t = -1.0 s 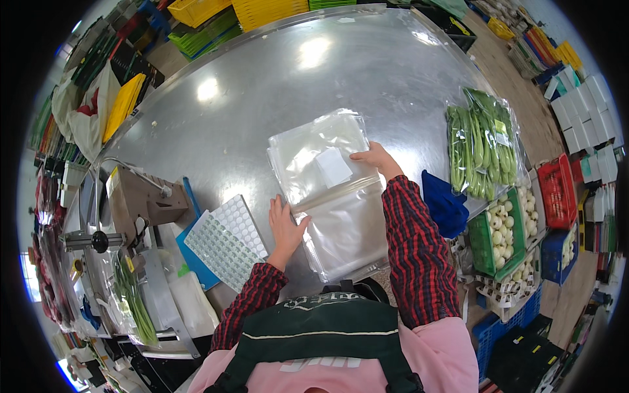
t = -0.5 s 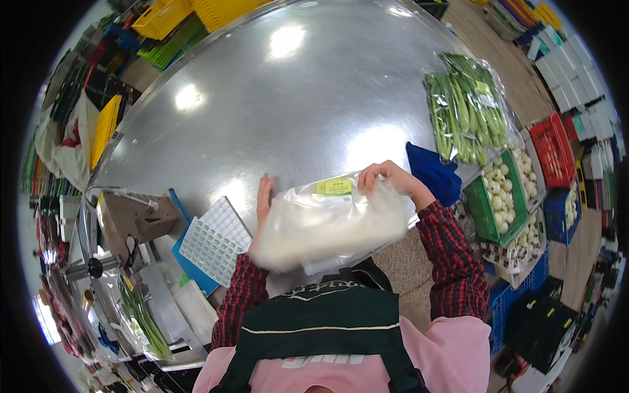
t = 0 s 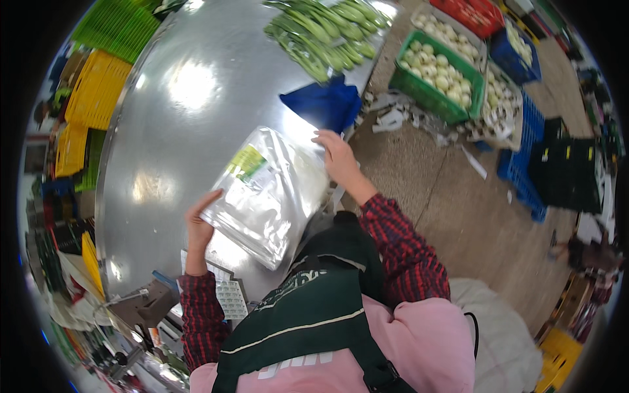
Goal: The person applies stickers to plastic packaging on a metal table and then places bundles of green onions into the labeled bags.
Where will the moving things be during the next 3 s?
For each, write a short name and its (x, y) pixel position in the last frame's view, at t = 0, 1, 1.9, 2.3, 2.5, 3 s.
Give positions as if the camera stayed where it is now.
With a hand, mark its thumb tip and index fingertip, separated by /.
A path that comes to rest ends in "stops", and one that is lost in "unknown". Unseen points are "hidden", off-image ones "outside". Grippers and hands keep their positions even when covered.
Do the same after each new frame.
stack of clear plastic bags: (265, 196) (257, 184) (261, 173) stops
dark blue cloth: (324, 103) (316, 105) (310, 114) stops
sheet of green round stickers: (229, 298) (229, 298) (224, 285) (232, 275) (232, 271) (230, 262)
left hand: (221, 207)/(218, 191) (230, 218)/(228, 205) (201, 315)/(203, 314) (193, 300)/(200, 302) (184, 294)/(190, 294) (180, 283)/(182, 278)
right hand: (326, 150)/(314, 144) (324, 103)/(327, 88) (183, 283)/(173, 275) (186, 286)/(179, 281) (187, 275)/(184, 269) (201, 251)/(201, 251)

